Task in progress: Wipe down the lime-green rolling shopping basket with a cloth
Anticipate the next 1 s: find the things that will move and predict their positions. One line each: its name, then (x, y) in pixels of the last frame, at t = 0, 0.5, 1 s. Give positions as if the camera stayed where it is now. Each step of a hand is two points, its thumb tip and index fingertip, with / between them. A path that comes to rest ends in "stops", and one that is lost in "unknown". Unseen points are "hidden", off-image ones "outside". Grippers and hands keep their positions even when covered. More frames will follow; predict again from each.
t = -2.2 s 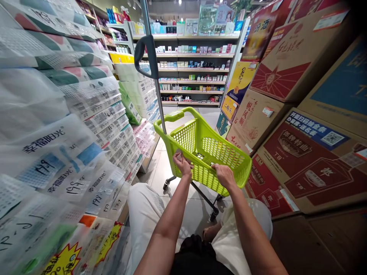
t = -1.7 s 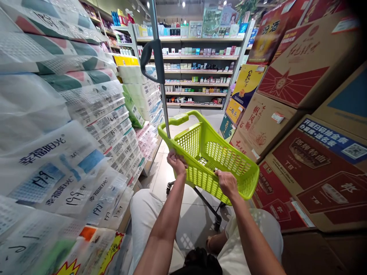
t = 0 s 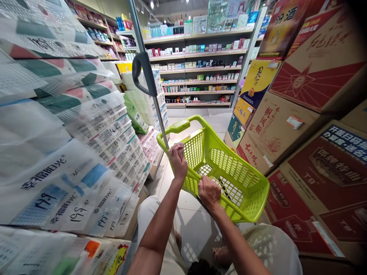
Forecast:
pinkish-grey cloth: (179, 151) (182, 140) (189, 138)
left hand: (180, 151)/(182, 147) (192, 140)/(194, 137) (188, 145)/(193, 138)
right hand: (201, 180)/(199, 179) (197, 182)/(196, 181) (208, 193)/(200, 182)

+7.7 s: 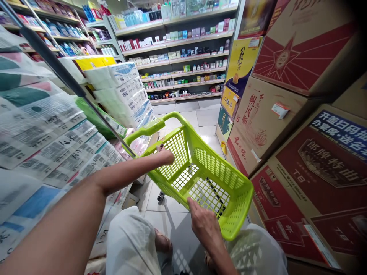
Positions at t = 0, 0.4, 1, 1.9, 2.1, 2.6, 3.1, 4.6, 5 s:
lime-green shopping cart: (196, 177) (197, 176) (200, 173) (192, 179) (192, 178) (194, 180) (197, 194) (195, 189) (195, 184)
pinkish-grey cloth: hidden (156, 140) (159, 139) (132, 154) (132, 164) hidden hidden (140, 205) (157, 209)
right hand: (199, 215)/(188, 199) (199, 214)/(188, 199) (204, 210)/(193, 195) (206, 204)/(201, 195) (212, 202)/(209, 195) (222, 192)/(223, 189) (217, 194)/(221, 192) (209, 187)/(213, 199) (210, 187)/(213, 200)

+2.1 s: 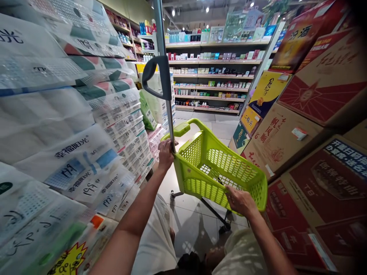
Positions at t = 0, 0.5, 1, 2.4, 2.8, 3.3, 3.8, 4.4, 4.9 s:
lime-green shopping cart: (215, 168) (218, 169) (219, 180) (215, 178) (216, 175) stops
pinkish-grey cloth: (171, 146) hidden hidden (175, 176) (181, 187) (182, 183) (192, 180) (194, 187) (197, 186)
left hand: (170, 149)/(173, 141) (181, 157)/(185, 151) (183, 167)/(188, 160) (197, 186)/(199, 175) (191, 189)/(179, 180) (191, 187)/(178, 178) (197, 191)/(194, 181) (196, 194)/(196, 186) (196, 194)/(198, 185)
right hand: (227, 193)/(224, 188) (237, 186)/(237, 186) (235, 185)/(236, 187) (229, 179)/(229, 191) stops

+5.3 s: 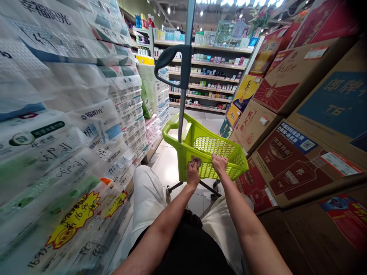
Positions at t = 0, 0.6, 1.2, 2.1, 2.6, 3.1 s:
pinkish-grey cloth: (196, 162) (183, 172) (180, 172) (182, 166) (180, 163) (178, 160)
left hand: (197, 169)/(199, 161) (185, 174)/(184, 169) (181, 171)/(180, 168) (184, 165)/(182, 161) unknown
right hand: (213, 154)/(211, 162) (215, 156)/(212, 163) (215, 156)/(212, 163) (208, 154)/(205, 158) (213, 154)/(209, 158) (214, 152)/(210, 157)

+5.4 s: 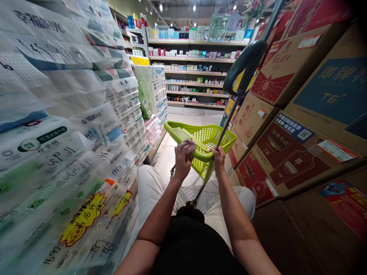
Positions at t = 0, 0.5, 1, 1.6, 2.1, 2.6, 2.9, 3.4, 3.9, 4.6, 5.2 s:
pinkish-grey cloth: (187, 147) (195, 151) (184, 146) (191, 155) (190, 155) (183, 150) (179, 147) (179, 137) (194, 141) (194, 132) (195, 137)
left hand: (189, 154)/(194, 146) (196, 157)/(200, 151) (188, 153)/(190, 145) (191, 160)/(191, 158) (193, 160)/(192, 160) unknown

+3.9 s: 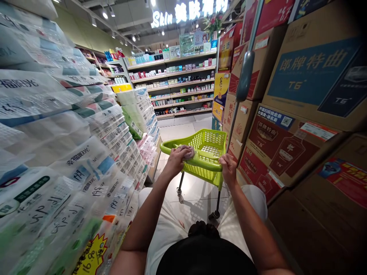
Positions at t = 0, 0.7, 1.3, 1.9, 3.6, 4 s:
pinkish-grey cloth: (187, 153) (185, 144) (186, 148) (188, 153) (165, 160) (175, 162)
left hand: (178, 156)/(188, 151) (182, 145)/(188, 145) unknown

